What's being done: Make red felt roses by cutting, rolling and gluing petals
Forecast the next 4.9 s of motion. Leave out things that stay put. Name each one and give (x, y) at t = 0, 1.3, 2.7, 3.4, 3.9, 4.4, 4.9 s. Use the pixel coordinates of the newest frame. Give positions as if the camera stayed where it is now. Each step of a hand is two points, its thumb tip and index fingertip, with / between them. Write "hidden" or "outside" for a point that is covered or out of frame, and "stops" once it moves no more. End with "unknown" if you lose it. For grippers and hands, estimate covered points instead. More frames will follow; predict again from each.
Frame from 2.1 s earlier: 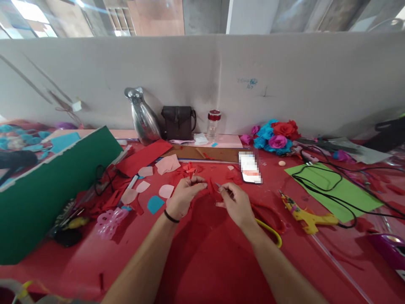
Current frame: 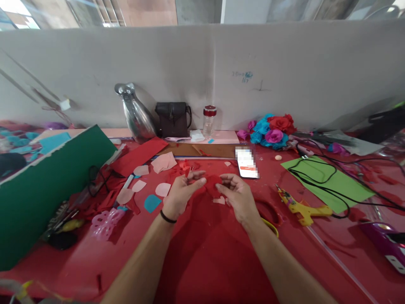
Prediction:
red felt rose: (185, 168) (186, 169) (209, 179) (219, 186) (214, 182) (203, 189) (201, 186)
red felt petal: (212, 185) (201, 190) (232, 203) (244, 209) (229, 209) (227, 218) (229, 216)
yellow hot glue gun: (301, 209) (301, 209) (301, 209) (301, 209) (301, 210) (315, 216) (261, 242)
left hand: (206, 180)/(205, 176) (190, 186)/(192, 182) (231, 204)/(228, 200) (239, 208)/(236, 208) (227, 205)/(224, 209) (221, 218)/(223, 220) (222, 216)/(223, 214)
right hand: (216, 184)/(220, 178) (213, 192)/(207, 192) (232, 201)/(234, 198) (249, 215)/(249, 212) (309, 223)/(294, 204) (309, 218)/(305, 211) (259, 252)/(261, 252)

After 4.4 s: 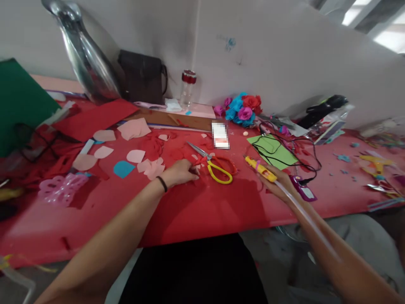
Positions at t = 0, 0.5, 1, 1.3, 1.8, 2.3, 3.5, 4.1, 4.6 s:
red felt rose: (179, 155) (177, 153) (177, 155) (177, 155) (177, 154) (175, 152) (188, 150) (186, 147) (177, 130)
yellow hot glue gun: (263, 171) (228, 188) (226, 186) (227, 184) (229, 181) (230, 187) (245, 162) stops
left hand: (196, 179)/(197, 179) (196, 177)/(197, 177) (195, 181)/(196, 177) (195, 181)/(197, 178) (195, 182)/(196, 178) (193, 177)/(193, 176) (187, 158)/(192, 147) (189, 156)/(185, 147) (180, 136)/(178, 145)
right hand: (259, 174)/(257, 170) (224, 196)/(225, 198) (222, 194)/(223, 198) (223, 191)/(224, 198) (223, 189)/(224, 192) (226, 194)/(228, 190) (193, 160)/(188, 156) (195, 154)/(193, 157) (204, 136)/(204, 139)

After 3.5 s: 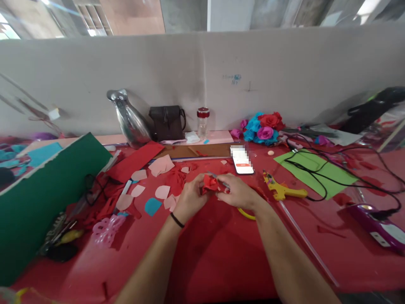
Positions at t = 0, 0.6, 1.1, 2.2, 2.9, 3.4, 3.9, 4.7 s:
red felt rose: (210, 182) (208, 179) (198, 166) (202, 171) (208, 173) stops
left hand: (210, 192)/(214, 180) (212, 189)/(208, 179) (201, 172)/(200, 180) (206, 178)/(199, 179) (210, 181)/(205, 176) stops
right hand: (217, 193)/(211, 189) (218, 186)/(216, 190) (225, 168)/(225, 170) (220, 169)/(219, 171) (218, 171)/(217, 173) (217, 171)/(217, 174) (219, 170)/(215, 174) (220, 170)/(219, 174)

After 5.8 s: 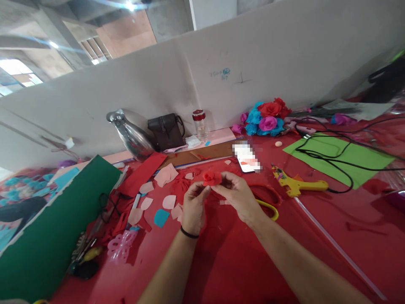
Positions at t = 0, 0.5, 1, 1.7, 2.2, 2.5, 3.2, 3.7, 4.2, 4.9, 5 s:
red felt rose: (211, 178) (210, 179) (210, 181) (212, 181) (206, 178) (206, 178) (211, 177) (210, 177) (211, 181) (202, 175) (203, 175)

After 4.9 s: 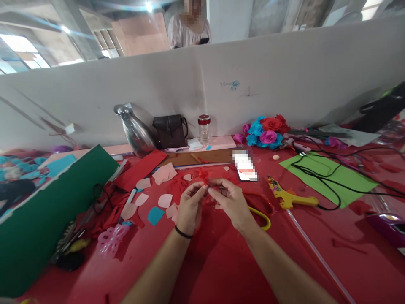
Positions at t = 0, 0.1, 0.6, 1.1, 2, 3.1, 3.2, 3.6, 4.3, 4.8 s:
red felt rose: (203, 177) (204, 177) (214, 180) (213, 180) (206, 186) (206, 183) (205, 182) (204, 184) (199, 177) (202, 176)
left hand: (207, 186)/(204, 185) (208, 187)/(205, 186) (214, 190)/(210, 190) (212, 190)/(209, 189) (205, 189)/(201, 186) (205, 188)/(200, 185) (202, 188)/(198, 185) (197, 188)/(197, 185) (202, 185)/(197, 184) (206, 188)/(200, 184)
right hand: (208, 189)/(208, 184) (210, 186)/(210, 185) (209, 187)/(210, 187) (212, 189)/(214, 187) (224, 183)/(218, 181) (219, 178)/(213, 192) (218, 180)/(210, 193) (212, 186)/(216, 199) (205, 195)/(205, 191) (208, 196)/(203, 196)

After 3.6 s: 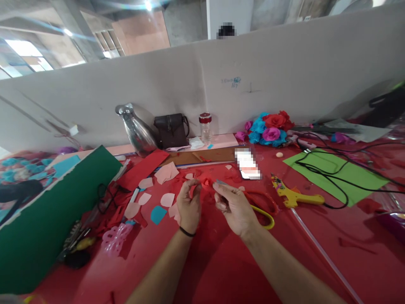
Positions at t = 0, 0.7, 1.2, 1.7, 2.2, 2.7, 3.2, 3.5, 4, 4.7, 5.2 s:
red felt rose: (206, 183) (201, 176) (204, 175) (200, 178) (201, 179) (211, 181) (209, 181) (210, 181) (208, 182) (207, 182) (205, 183)
left hand: (199, 187)/(198, 184) (204, 184)/(199, 183) (208, 187)/(202, 183) (205, 185)/(202, 188) (209, 187)/(204, 189) (217, 193)/(211, 192) (215, 191)/(210, 191) (216, 190)/(211, 192) (214, 190)/(209, 190) (214, 192)/(212, 189) (211, 189)/(209, 186)
right hand: (213, 185)/(218, 198) (207, 194)/(207, 190) (210, 195)/(205, 195) (208, 195)/(206, 196) (210, 193)/(211, 189) (211, 188)/(212, 186) (214, 189)/(214, 188) (214, 187)/(215, 187) (219, 188)/(218, 187) (212, 190)/(212, 191) (222, 185)/(219, 186)

